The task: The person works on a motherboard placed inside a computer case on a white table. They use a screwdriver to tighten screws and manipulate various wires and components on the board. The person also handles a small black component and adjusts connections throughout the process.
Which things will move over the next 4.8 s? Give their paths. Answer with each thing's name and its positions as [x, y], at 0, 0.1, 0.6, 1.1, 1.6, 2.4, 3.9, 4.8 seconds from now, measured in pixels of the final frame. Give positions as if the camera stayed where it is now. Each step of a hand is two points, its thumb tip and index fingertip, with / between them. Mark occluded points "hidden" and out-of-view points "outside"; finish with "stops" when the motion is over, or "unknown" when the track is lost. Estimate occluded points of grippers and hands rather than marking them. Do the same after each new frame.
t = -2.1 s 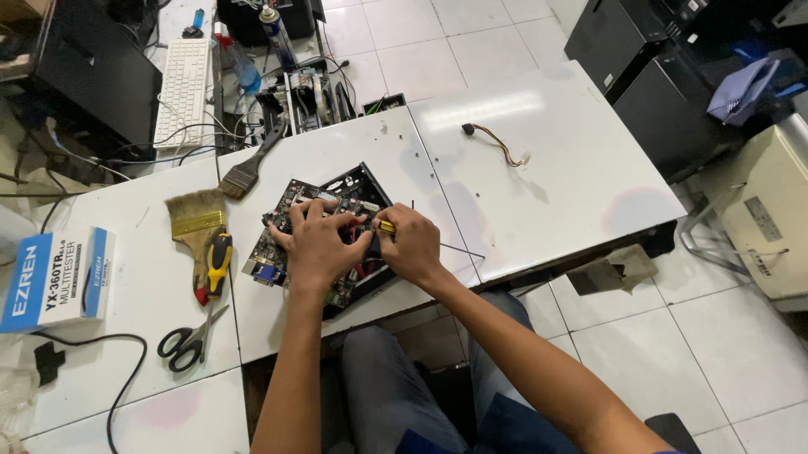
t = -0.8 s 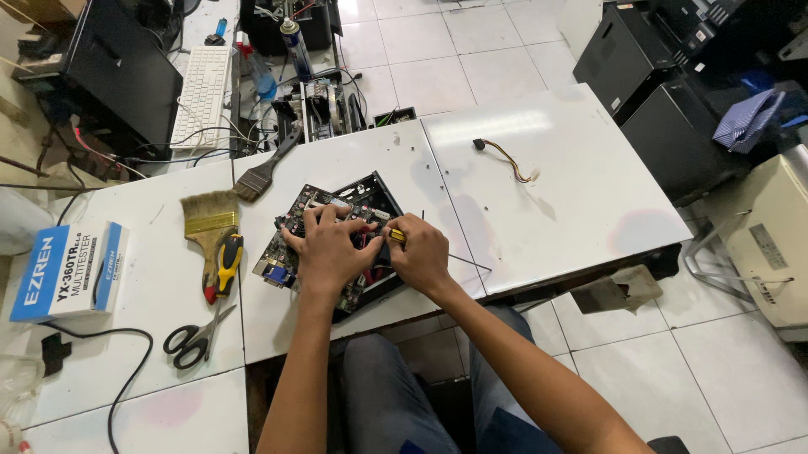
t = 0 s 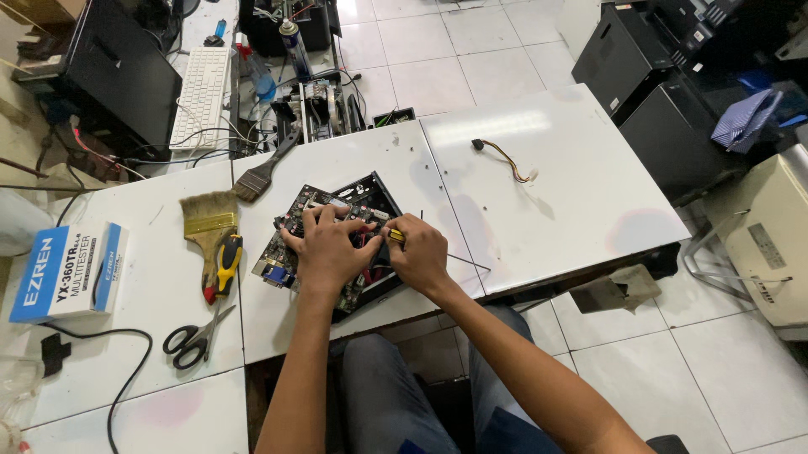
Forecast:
long yellow-handled screwdriver: [398, 236] [399, 236] [399, 235] [398, 236] [397, 236] [399, 236] [390, 219] [397, 221]
right hand: [384, 230]/[384, 235] [384, 230]/[385, 235] [384, 230]/[385, 235] [384, 230]/[386, 233] [384, 230]/[385, 234] [384, 230]/[385, 235] [370, 211]/[366, 216] [393, 234]/[393, 223]

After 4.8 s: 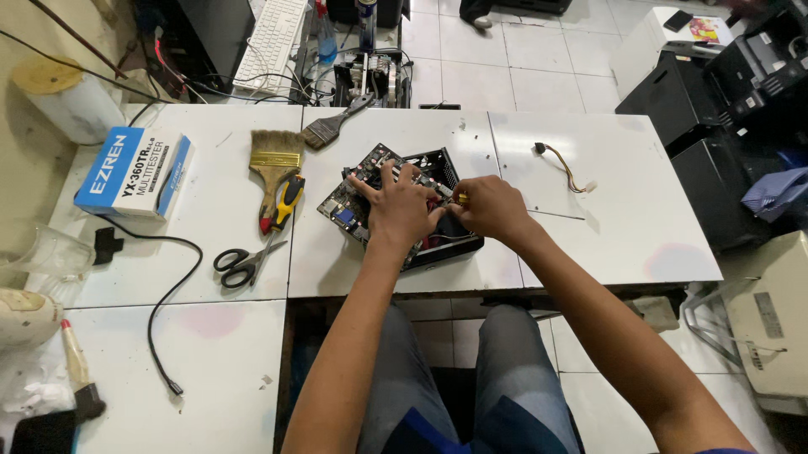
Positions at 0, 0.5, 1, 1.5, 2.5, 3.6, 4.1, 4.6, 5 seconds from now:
motherboard: [383, 204] [379, 205] [385, 199] [388, 199] [390, 204] [379, 201] [386, 197] [406, 157] [409, 169]
long yellow-handled screwdriver: [463, 198] [462, 191] [470, 197] [466, 199] [518, 199] [449, 211] [449, 204] [454, 189] [458, 188]
thin grey-white cable: hidden [446, 242] [452, 236] [460, 232] [492, 230] [477, 227] stops
left hand: [439, 212]/[434, 204] [436, 214]/[437, 209] [442, 218]/[441, 209] [442, 216]/[443, 207] [446, 213]/[443, 207] [418, 217]/[427, 201] [419, 206]/[424, 188] [430, 172]/[440, 157] [436, 177]/[444, 167]
right hand: [457, 209]/[457, 200] [441, 206]/[444, 211] [449, 206]/[450, 207] [454, 205]/[453, 212] [493, 194]/[490, 208] [441, 216]/[436, 202] [428, 204]/[432, 209] [439, 183]/[435, 182] [441, 178]/[440, 186]

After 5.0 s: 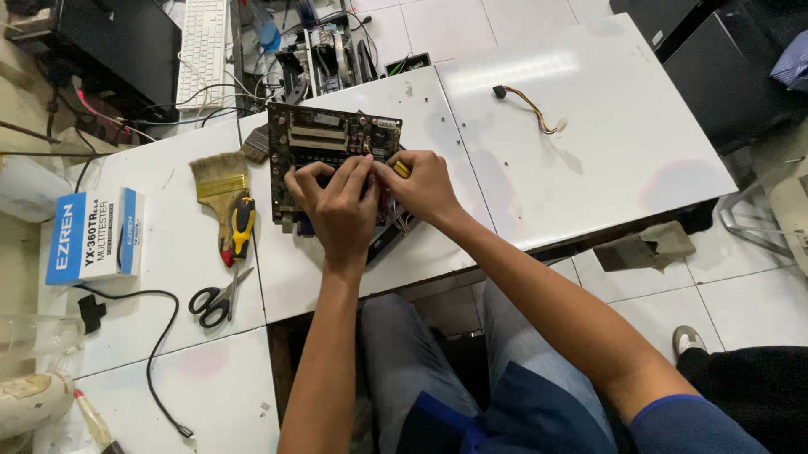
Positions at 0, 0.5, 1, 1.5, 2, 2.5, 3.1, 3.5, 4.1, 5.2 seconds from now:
motherboard: [333, 170] [337, 187] [339, 189] [339, 188] [339, 189] [338, 192] [336, 193] [338, 194] [335, 191] [332, 189]
left hand: [368, 170]/[370, 158] [372, 175]/[369, 173] [377, 197]/[373, 175] [349, 222]/[364, 164] [361, 233]/[366, 151] [363, 238]/[365, 150] [363, 233]/[364, 152] [367, 237]/[363, 162] [374, 244]/[362, 167] [379, 248]/[365, 162]
right hand: [378, 166]/[383, 172] [385, 173]/[393, 190] [385, 174]/[391, 190] [383, 177]/[388, 190] [384, 175]/[387, 188] stops

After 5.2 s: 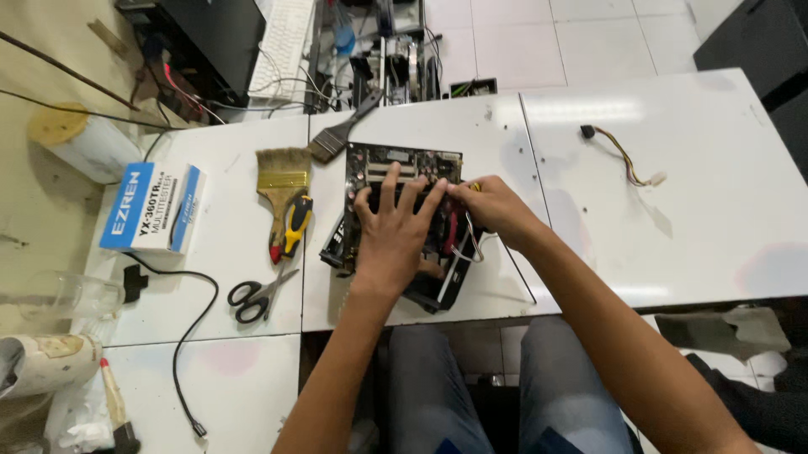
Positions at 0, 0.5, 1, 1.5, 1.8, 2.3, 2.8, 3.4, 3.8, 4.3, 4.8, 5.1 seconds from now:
motherboard: [400, 206] [401, 208] [381, 190] [388, 167] [391, 182] [342, 182] [353, 227] [360, 225] [363, 222] [420, 221] [415, 213] [414, 213]
long yellow-handled screwdriver: [476, 188] [475, 194] [504, 227] [473, 199] [461, 200] [512, 216] [488, 185] [467, 213] [443, 200] [527, 182] [525, 205] [522, 201]
small black computer case: [407, 243] [407, 243] [407, 243] [407, 243] [407, 243] [426, 236] [437, 236] stops
red SATA cable: [452, 230] [452, 230] [452, 230] [452, 230] [452, 230] [452, 230] [452, 230] [452, 230] [424, 215] [457, 180] stops
left hand: [436, 276]/[443, 184] [431, 285]/[442, 183] [382, 248]/[437, 173] [398, 226]/[432, 192] [401, 234]/[427, 202] [367, 237]/[391, 198] [398, 254]/[410, 227] [371, 263]/[410, 205] [369, 297]/[403, 197] [425, 289]/[437, 176] [438, 275]/[449, 181] [454, 277]/[449, 189]
right hand: [449, 189]/[455, 210] [445, 205]/[449, 217] [460, 191]/[460, 210] [445, 202]/[449, 201] [441, 211]/[442, 209] [445, 221]/[469, 233] [458, 183]/[464, 199] [434, 216]/[441, 200] [418, 210]/[425, 205] [455, 178]/[460, 178] [463, 185]/[463, 191] [461, 187]/[461, 187]

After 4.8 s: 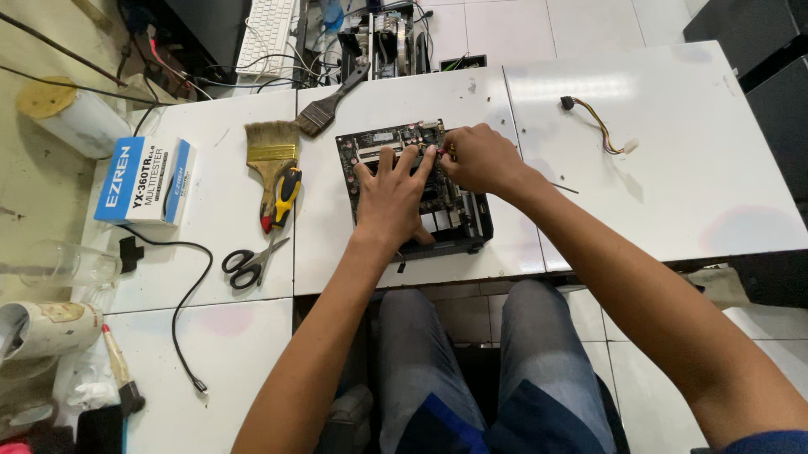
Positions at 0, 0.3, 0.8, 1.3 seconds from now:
left hand: [423, 240]/[432, 149] [438, 241]/[432, 156] [442, 210]/[433, 157] [441, 194]/[423, 149]

